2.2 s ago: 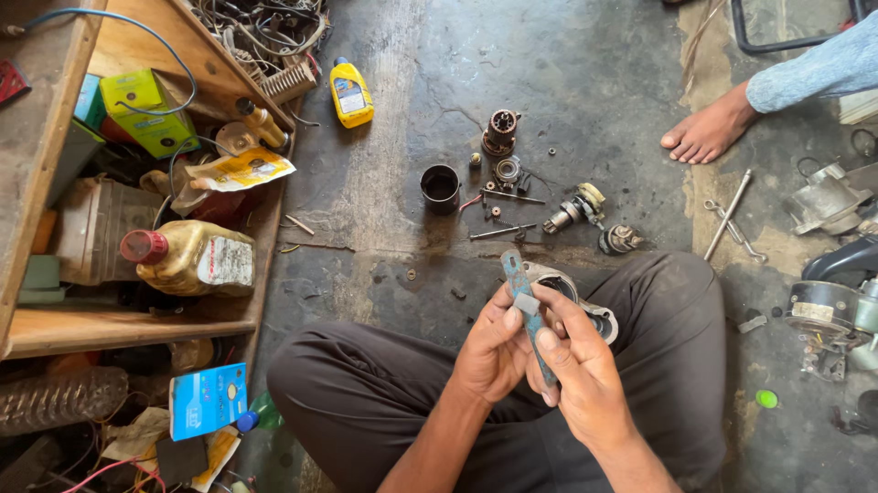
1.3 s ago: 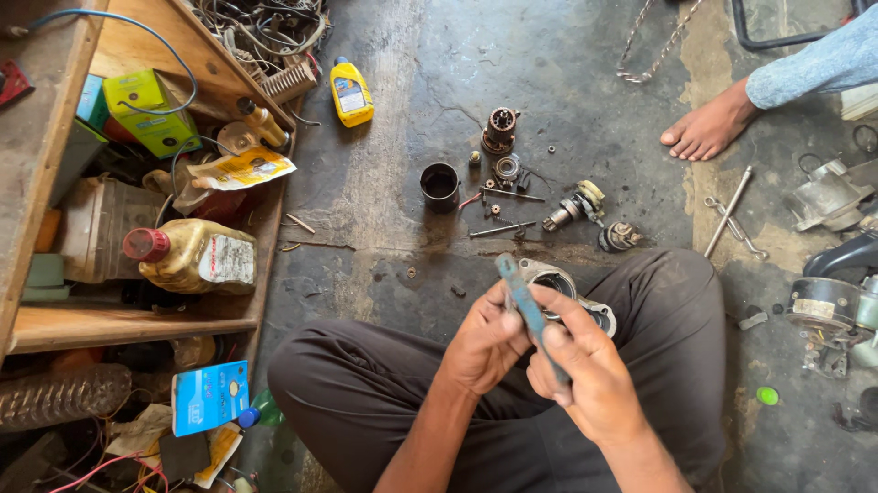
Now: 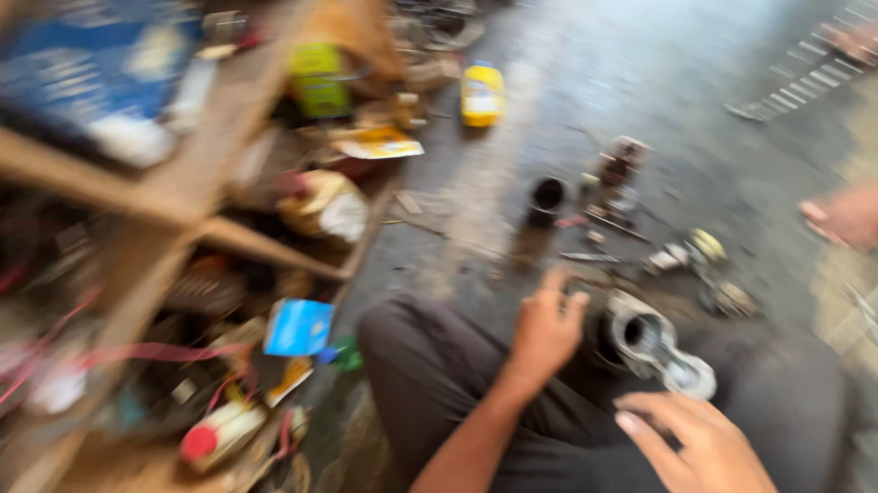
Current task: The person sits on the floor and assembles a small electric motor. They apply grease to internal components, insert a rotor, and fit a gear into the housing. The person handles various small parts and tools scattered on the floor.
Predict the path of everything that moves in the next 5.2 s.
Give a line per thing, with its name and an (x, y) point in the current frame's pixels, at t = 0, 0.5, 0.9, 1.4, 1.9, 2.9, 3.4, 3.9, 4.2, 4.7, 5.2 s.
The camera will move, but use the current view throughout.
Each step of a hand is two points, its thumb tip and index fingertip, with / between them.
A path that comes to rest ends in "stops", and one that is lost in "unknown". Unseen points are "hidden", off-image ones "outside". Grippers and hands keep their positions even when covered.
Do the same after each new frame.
small white squeeze bottle: (133, 140) (133, 140) (133, 140) (405, 242) (728, 364) (674, 360) (670, 355) (669, 351) (671, 352) (659, 350) (657, 354)
silver metal motor housing: (650, 345) (650, 345) (650, 345) (650, 345) (618, 322) (618, 323) (617, 323) (615, 323) stops
left hand: (587, 293)/(572, 268) (564, 271)/(552, 251) (536, 253)/(549, 255) (583, 317)/(590, 266) (598, 351)/(609, 281) (606, 347)/(605, 288) (606, 346)/(605, 288) (606, 347)/(603, 287) (605, 347)/(602, 288) stops
right hand: (627, 424)/(627, 403) (362, 243)/(369, 229) (39, 157)/(44, 87) (119, 159)/(137, 136) (735, 376)/(730, 339) (674, 369)/(684, 345) (666, 359)/(677, 338) (665, 356)/(674, 333) (665, 356)/(675, 331) (658, 354)/(668, 331) (654, 358)/(663, 331)

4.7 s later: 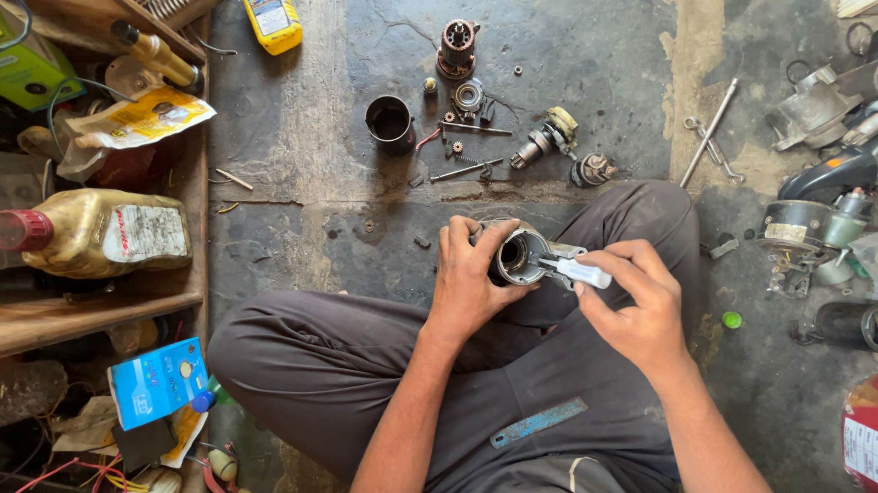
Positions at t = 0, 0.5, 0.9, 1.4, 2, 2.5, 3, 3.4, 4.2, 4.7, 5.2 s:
small dark grey block: hidden hidden hidden hidden hidden hidden hidden (464, 250) (508, 257) (534, 261) (532, 261)
small white squeeze bottle: (584, 273) (583, 277) (585, 278) (575, 278) (589, 286) (603, 279) (729, 273) (704, 286) stops
silver metal motor housing: (531, 256) (528, 256) (527, 256) (524, 255) (530, 258) (529, 256) (530, 253) (530, 253) (530, 253) (520, 244) (519, 239)
left hand: (532, 286)/(514, 221) (528, 290)/(511, 217) (525, 290)/(509, 218) (527, 291)/(510, 217) (525, 287)/(520, 223) (526, 286)/(513, 219) (504, 250)/(473, 200) (387, 232)/(474, 193) (460, 243)/(476, 207) (522, 270)/(518, 249) (523, 267)/(519, 252)
right hand: (583, 282)/(589, 256) (580, 288)/(584, 259) (579, 286)/(582, 260) (574, 290)/(575, 263) (584, 295)/(590, 270) (599, 291)/(610, 264) (717, 285)/(743, 274) (684, 302)/(714, 276) (577, 256)/(582, 239) (551, 267)/(555, 253) (541, 266)/(547, 251)

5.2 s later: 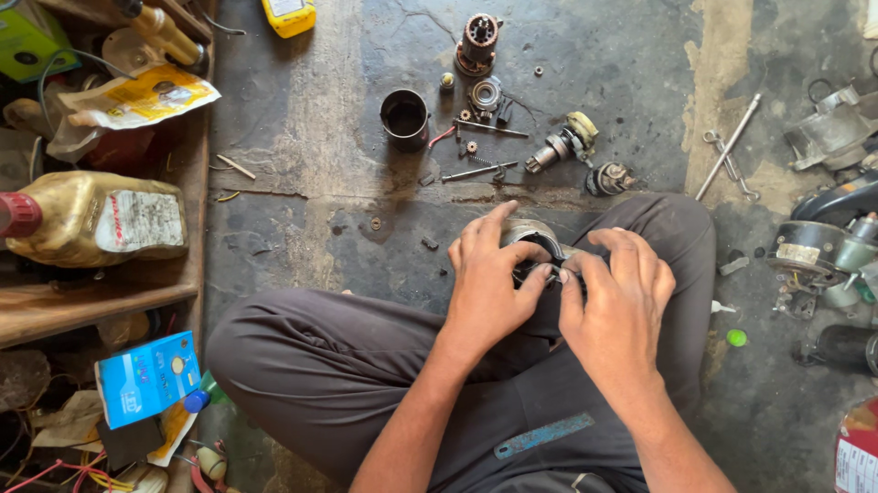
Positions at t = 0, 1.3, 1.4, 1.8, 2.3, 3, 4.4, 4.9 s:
silver metal motor housing: (540, 246) (556, 261) (556, 261) (555, 259) (548, 262) (549, 264) (546, 261) (543, 262)
left hand: (546, 277)/(542, 261) (545, 266)/(541, 259) (546, 265)/(542, 258) (540, 263)/(542, 252) (535, 297)/(537, 260) (542, 296)/(549, 265) (543, 289)/(532, 262) (547, 290)/(507, 225)
right hand: (566, 278)/(573, 263) (589, 311)/(578, 272) (589, 312)/(578, 272) (593, 307)/(577, 266) (589, 311)/(568, 268) (570, 310)/(572, 276) (574, 313)/(579, 273) (577, 313)/(580, 270)

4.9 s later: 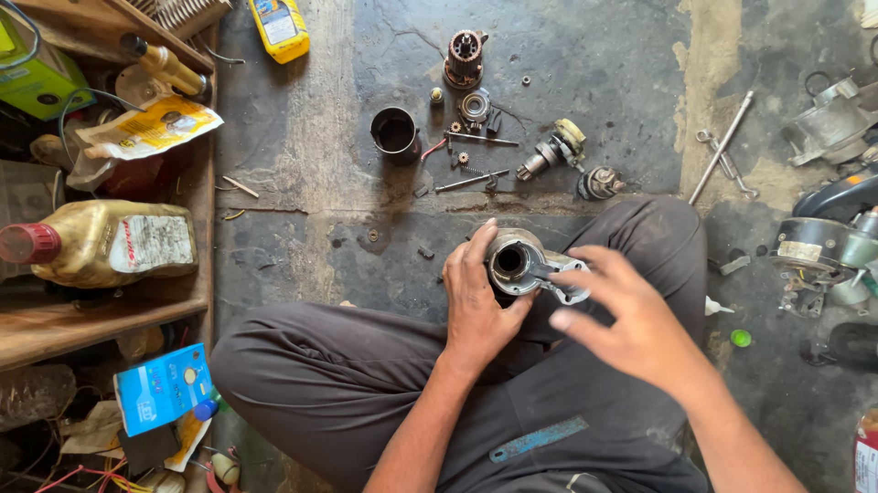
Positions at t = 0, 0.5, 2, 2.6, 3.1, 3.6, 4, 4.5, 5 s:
silver metal motor housing: (531, 266) (527, 261) (520, 256) (530, 258) (522, 254) (524, 260) (518, 257) stops
left hand: (534, 292)/(492, 231) (534, 290)/(506, 230) (538, 270)/(529, 253) (535, 277)/(529, 253) (531, 273)/(524, 255) (529, 281)/(527, 259) (525, 267)/(521, 253) (524, 276)/(519, 255) (528, 273)/(519, 253)
right hand: (561, 313)/(562, 271) (546, 273)/(554, 249) (543, 262)/(545, 244) (555, 263)/(558, 245) (553, 262)/(553, 248) (554, 267)/(555, 251) (547, 267)/(550, 247) (551, 269)/(540, 223) (547, 267)/(532, 220)

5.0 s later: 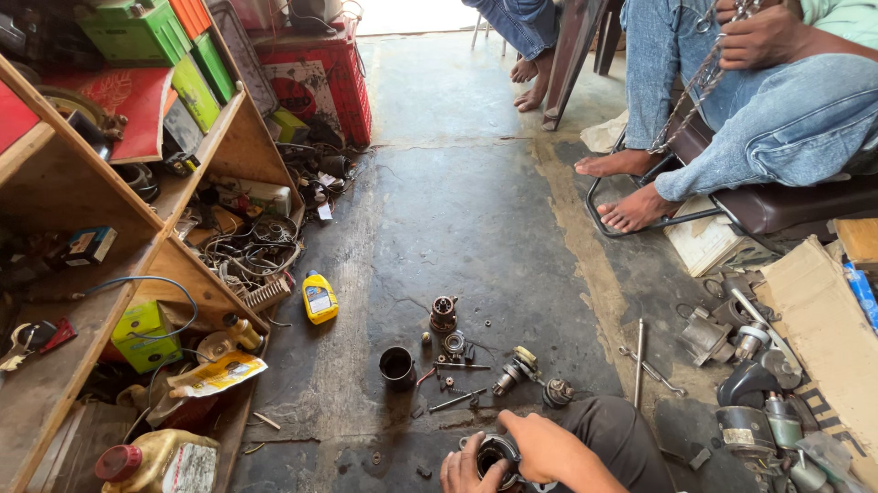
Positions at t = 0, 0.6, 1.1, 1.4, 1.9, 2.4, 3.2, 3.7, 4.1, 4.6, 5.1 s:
silver metal motor housing: (498, 459) (500, 459) (499, 462) (498, 460) (502, 452) (484, 443) (484, 443) (484, 443) (484, 443) (484, 443) (488, 453)
pinion shaft with cream ring gear: (516, 370) (516, 370) (516, 370) (516, 370) (516, 370) (516, 370) (521, 363) (523, 358) (533, 424) (540, 444) (509, 439)
left hand: (517, 485)/(504, 463) (514, 478)/(504, 463) (509, 471)/(501, 465) (512, 480)/(497, 474) (515, 490)/(502, 471) (489, 478)/(476, 455) (408, 453)/(374, 431) (424, 452)/(420, 444) (503, 468)/(473, 426) (518, 487)/(521, 461) (471, 488)/(447, 439)
right hand: (524, 464)/(503, 422) (527, 468)/(501, 425) (524, 468)/(502, 428) (525, 470)/(501, 429) (521, 467)/(499, 424) (532, 420)/(519, 387) (531, 375)/(516, 342) (536, 369)/(521, 331) (552, 438)/(547, 375) (555, 463)/(552, 396) (526, 470)/(509, 404)

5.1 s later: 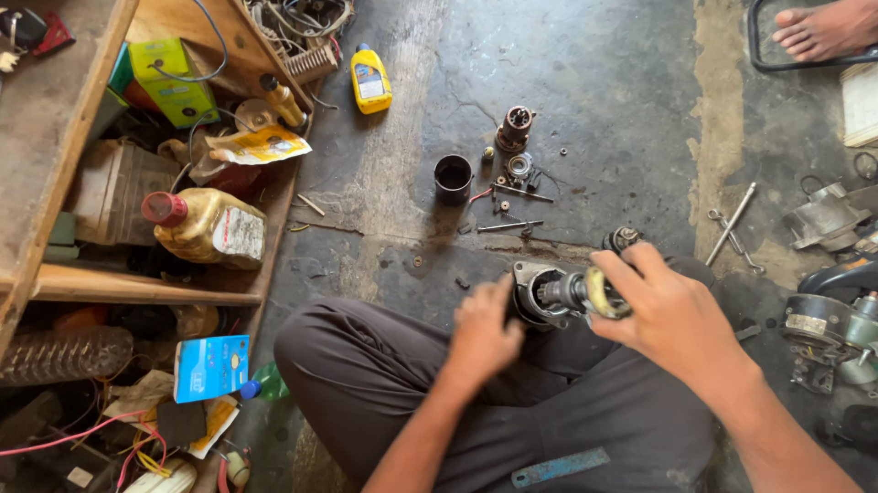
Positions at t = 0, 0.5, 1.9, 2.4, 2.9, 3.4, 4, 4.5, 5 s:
silver metal motor housing: (540, 294) (536, 293) (574, 302) (572, 304) stops
pinion shaft with cream ring gear: (583, 292) (553, 293) (554, 292) (549, 297) stops
left hand: (517, 321)/(502, 272) (527, 322)/(515, 284) (563, 322)/(555, 260) (560, 329)/(562, 264) (556, 325)/(556, 261) (557, 327)/(555, 262) (555, 331)/(553, 268) stops
right hand: (596, 325)/(601, 257) (571, 328)/(556, 257) (605, 317)/(597, 291) (592, 310)/(575, 293) (589, 311)/(573, 293) (588, 311)/(573, 293) (592, 315)/(572, 296) (588, 312)/(570, 294) (582, 312)/(565, 292)

